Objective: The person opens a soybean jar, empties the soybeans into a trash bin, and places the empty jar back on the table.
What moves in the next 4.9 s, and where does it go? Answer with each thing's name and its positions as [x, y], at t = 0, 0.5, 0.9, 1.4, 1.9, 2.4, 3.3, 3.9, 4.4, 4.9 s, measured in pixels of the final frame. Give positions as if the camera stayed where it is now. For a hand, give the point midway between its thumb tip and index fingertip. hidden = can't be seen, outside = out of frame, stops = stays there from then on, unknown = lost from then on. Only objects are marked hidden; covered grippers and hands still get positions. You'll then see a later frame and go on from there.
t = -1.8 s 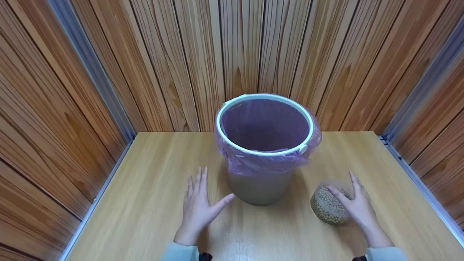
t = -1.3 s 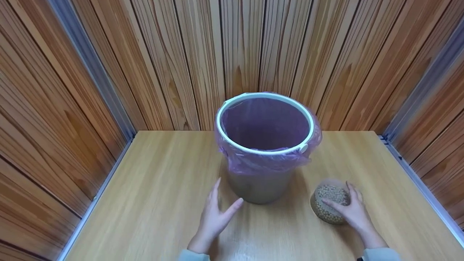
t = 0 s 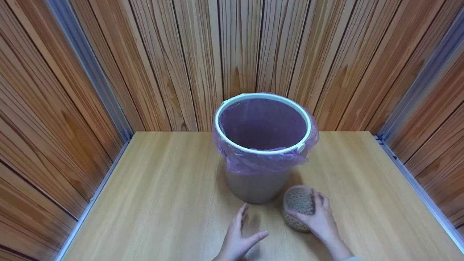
clear plastic jar: [299, 210] [283, 215] [273, 219] [267, 221] [269, 222] [268, 219] [269, 218] [270, 219] [270, 225] [264, 213]
translucent round jar lid: [300, 201] [284, 207] [274, 210] [268, 215] [269, 216] [269, 213] [270, 207] [271, 209] [272, 214] [265, 205]
soybeans: [299, 210] [283, 215] [273, 217] [268, 219] [269, 220] [268, 217] [269, 215] [270, 217] [271, 223] [265, 211]
left hand: [258, 218] [266, 224] [269, 226] [265, 224] [265, 221] [265, 220] [267, 211] [267, 212] [266, 219] [262, 210]
right hand: [307, 200] [291, 206] [280, 211] [274, 216] [281, 218] [281, 213] [279, 212] [281, 213] [283, 218] [281, 204]

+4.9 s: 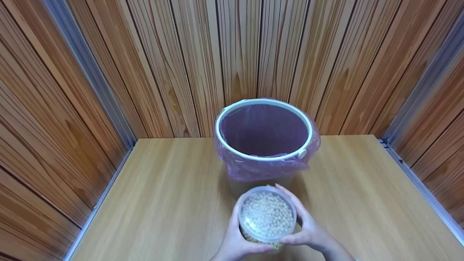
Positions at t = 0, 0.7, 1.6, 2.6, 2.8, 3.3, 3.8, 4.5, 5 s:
clear plastic jar: [266, 220] [273, 234] [272, 226] [269, 224] [270, 228] [272, 233] [255, 209] [233, 155] [235, 134]
translucent round jar lid: [267, 213] [274, 228] [274, 220] [272, 219] [273, 219] [288, 208] [314, 201] [330, 199] [331, 198]
soybeans: [266, 219] [273, 232] [272, 225] [269, 224] [270, 226] [271, 230] [255, 207] [232, 154] [234, 132]
left hand: [264, 218] [268, 228] [269, 225] [266, 223] [266, 223] [269, 227] [251, 206] [232, 155] [234, 130]
right hand: [283, 212] [286, 221] [282, 223] [277, 223] [279, 224] [297, 213] [322, 205] [337, 200] [337, 199]

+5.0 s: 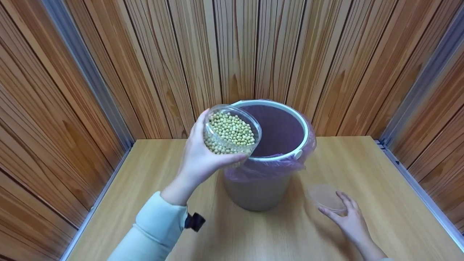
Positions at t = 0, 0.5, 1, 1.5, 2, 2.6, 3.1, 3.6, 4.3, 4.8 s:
clear plastic jar: [231, 134] [238, 125] [245, 125] [245, 127] stops
translucent round jar lid: [327, 199] [322, 206] [319, 207] stops
soybeans: [230, 132] [238, 124] [247, 124] [251, 128] [252, 130] [253, 131] [254, 134] stops
left hand: [230, 131] [239, 121] [250, 122] [255, 125] [255, 127] stops
right hand: [333, 200] [330, 203] [329, 210] [327, 210] [330, 201] [334, 148] [304, 119] [294, 120] stops

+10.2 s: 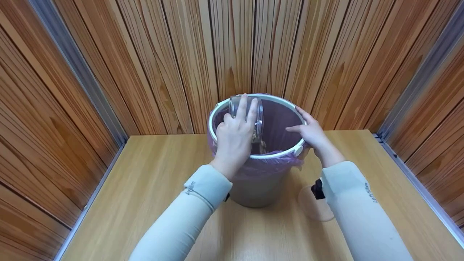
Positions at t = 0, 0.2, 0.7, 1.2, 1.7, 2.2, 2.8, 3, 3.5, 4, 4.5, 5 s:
clear plastic jar: [246, 120] [246, 120] [248, 119] [249, 118] [250, 118] [251, 117] [252, 116] [252, 116] [257, 118] [261, 120] stops
left hand: [252, 115] [253, 114] [256, 114] [258, 114] [260, 115] [263, 116] [268, 118] [270, 119] [279, 126] [271, 120] [271, 114] [271, 116]

